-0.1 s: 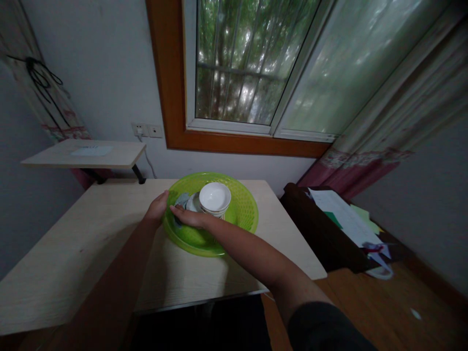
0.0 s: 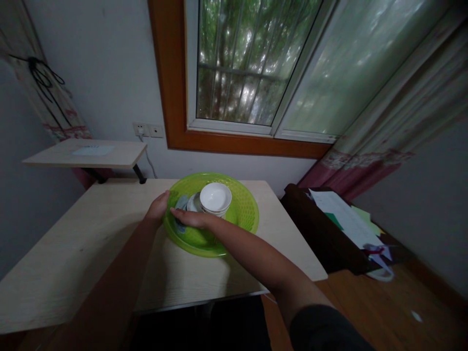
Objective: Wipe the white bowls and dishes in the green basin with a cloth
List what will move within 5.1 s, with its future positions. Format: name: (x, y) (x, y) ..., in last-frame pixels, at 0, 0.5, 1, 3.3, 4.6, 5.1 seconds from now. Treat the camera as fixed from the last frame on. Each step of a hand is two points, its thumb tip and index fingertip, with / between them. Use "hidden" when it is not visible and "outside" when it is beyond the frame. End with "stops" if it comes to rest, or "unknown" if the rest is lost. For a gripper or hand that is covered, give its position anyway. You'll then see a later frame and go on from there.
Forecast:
grey cloth: hidden hidden (177, 218) hidden (252, 210) (255, 219)

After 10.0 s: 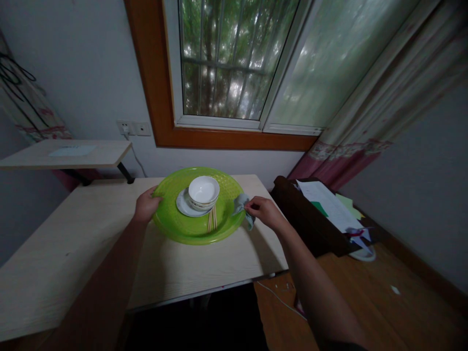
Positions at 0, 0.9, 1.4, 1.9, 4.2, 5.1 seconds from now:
grey cloth: (243, 207) (242, 203) (234, 195) (217, 175) (223, 182) (227, 192)
left hand: (163, 199)/(161, 186) (163, 199)/(163, 187) (163, 198)/(163, 187) (165, 198)/(166, 185) (163, 206)/(164, 189) (166, 198)/(174, 182)
right hand: (246, 208)/(246, 210) (245, 204)/(244, 206) (236, 203)/(238, 206) (222, 189)/(217, 189) (229, 191)/(231, 193) (231, 191)/(231, 194)

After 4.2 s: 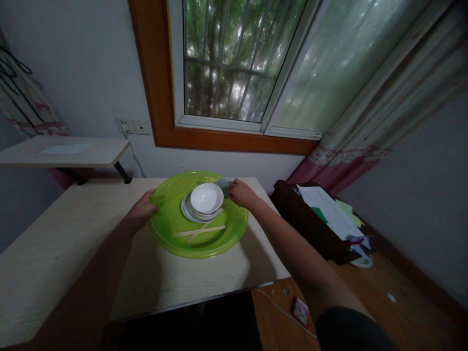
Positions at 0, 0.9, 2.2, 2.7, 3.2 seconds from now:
grey cloth: (224, 185) (227, 195) (218, 184) (222, 239) (231, 200)
left hand: (161, 209)/(163, 191) (165, 200)/(173, 184) (164, 200)/(173, 183) (165, 201)/(172, 185) (165, 200)/(169, 186)
right hand: (230, 195)/(231, 196) (232, 195)/(231, 197) (222, 193)/(218, 193) (235, 234)/(230, 238) (235, 200)/(232, 200)

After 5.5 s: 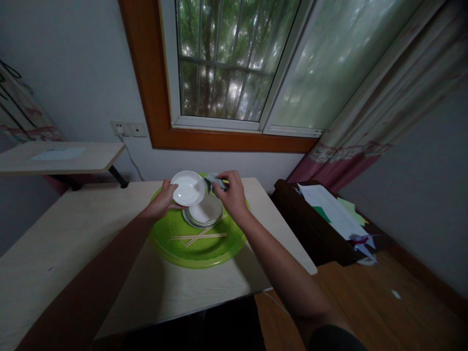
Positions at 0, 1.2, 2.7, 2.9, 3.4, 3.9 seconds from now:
grey cloth: (215, 181) (202, 180) (185, 201) (183, 192) (191, 184) (183, 196)
left hand: (180, 185)/(178, 182) (179, 178)/(181, 178) (177, 175)/(178, 174) (177, 174)/(179, 176) (183, 178)/(182, 178) unknown
right hand: (216, 183)/(215, 178) (187, 205)/(190, 195) (178, 213)/(184, 200) (176, 217)/(174, 195) (183, 207)/(188, 188) (185, 206)/(185, 201)

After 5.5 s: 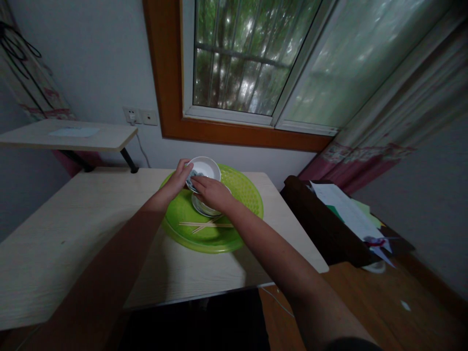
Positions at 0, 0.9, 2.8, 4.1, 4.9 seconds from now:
right hand: (196, 192)/(189, 183) (199, 190)/(198, 187) (195, 195)/(188, 179) (188, 199)/(189, 181) (192, 194)/(195, 184)

